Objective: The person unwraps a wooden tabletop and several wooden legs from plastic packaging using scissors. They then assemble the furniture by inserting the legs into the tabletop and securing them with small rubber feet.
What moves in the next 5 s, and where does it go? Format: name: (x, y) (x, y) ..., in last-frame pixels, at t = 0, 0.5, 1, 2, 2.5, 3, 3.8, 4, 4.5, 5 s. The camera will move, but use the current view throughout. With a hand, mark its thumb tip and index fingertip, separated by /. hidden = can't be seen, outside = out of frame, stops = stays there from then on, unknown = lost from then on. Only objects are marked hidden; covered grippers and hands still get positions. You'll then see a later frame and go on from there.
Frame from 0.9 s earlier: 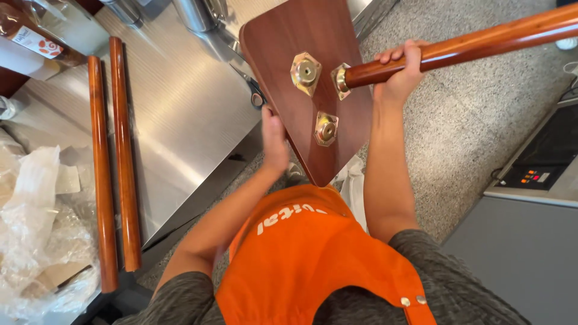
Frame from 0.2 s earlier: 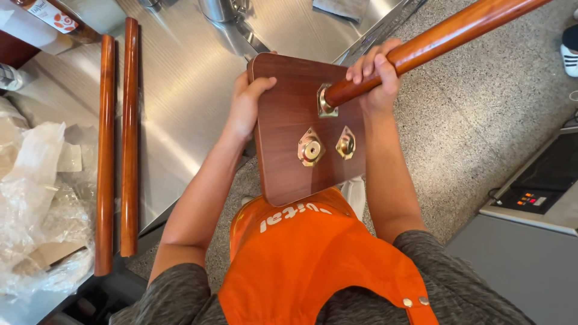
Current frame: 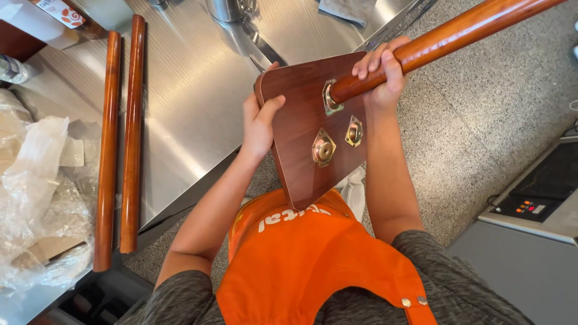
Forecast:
reddish-brown wooden tabletop with metal brackets: (314, 125) (309, 144) (312, 135) (286, 136) (277, 135) (282, 102) (287, 95) (286, 97) (246, 111) (246, 111)
glossy wooden table leg: (456, 36) (424, 37) (442, 36) (330, 44) (312, 31) (238, 24) (226, 22) (227, 24) (219, 108) (219, 108)
glossy wooden table leg: (133, 132) (133, 132) (133, 132) (133, 132) (133, 132) (133, 132) (229, 119) (227, 128) (206, 154) (159, 245)
left hand: (279, 99)/(276, 67) (261, 102)/(269, 81) (265, 102)/(265, 81) (227, 111)/(231, 100) (219, 118)/(213, 118) (216, 160)/(194, 158) (219, 183)/(214, 198) (224, 206)/(220, 216) (262, 233)/(254, 232) (248, 221)/(236, 205)
right hand: (387, 54)/(389, 55) (347, 89)/(353, 81) (360, 67)/(365, 68) (381, 66)/(376, 81) (279, 55)/(288, 53) (242, 75)/(248, 71) (248, 77)/(250, 72) (245, 79)/(247, 74) (263, 146)/(247, 121) (247, 216)/(237, 199)

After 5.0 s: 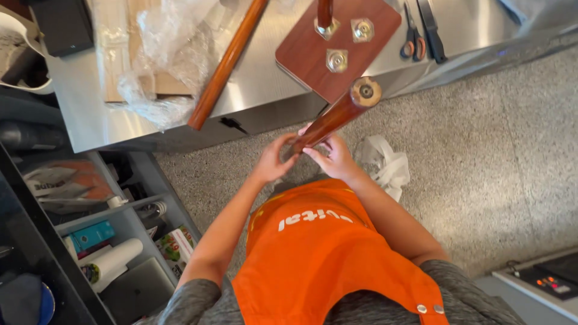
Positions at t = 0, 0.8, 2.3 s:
glossy wooden table leg: (332, 119) (553, 213) outside
left hand: (297, 156)/(295, 135) (467, 189)/(471, 167) (480, 130)/(476, 116)
right hand: (308, 151)/(309, 130) (391, 189)/(392, 172) (426, 156)/(432, 125)

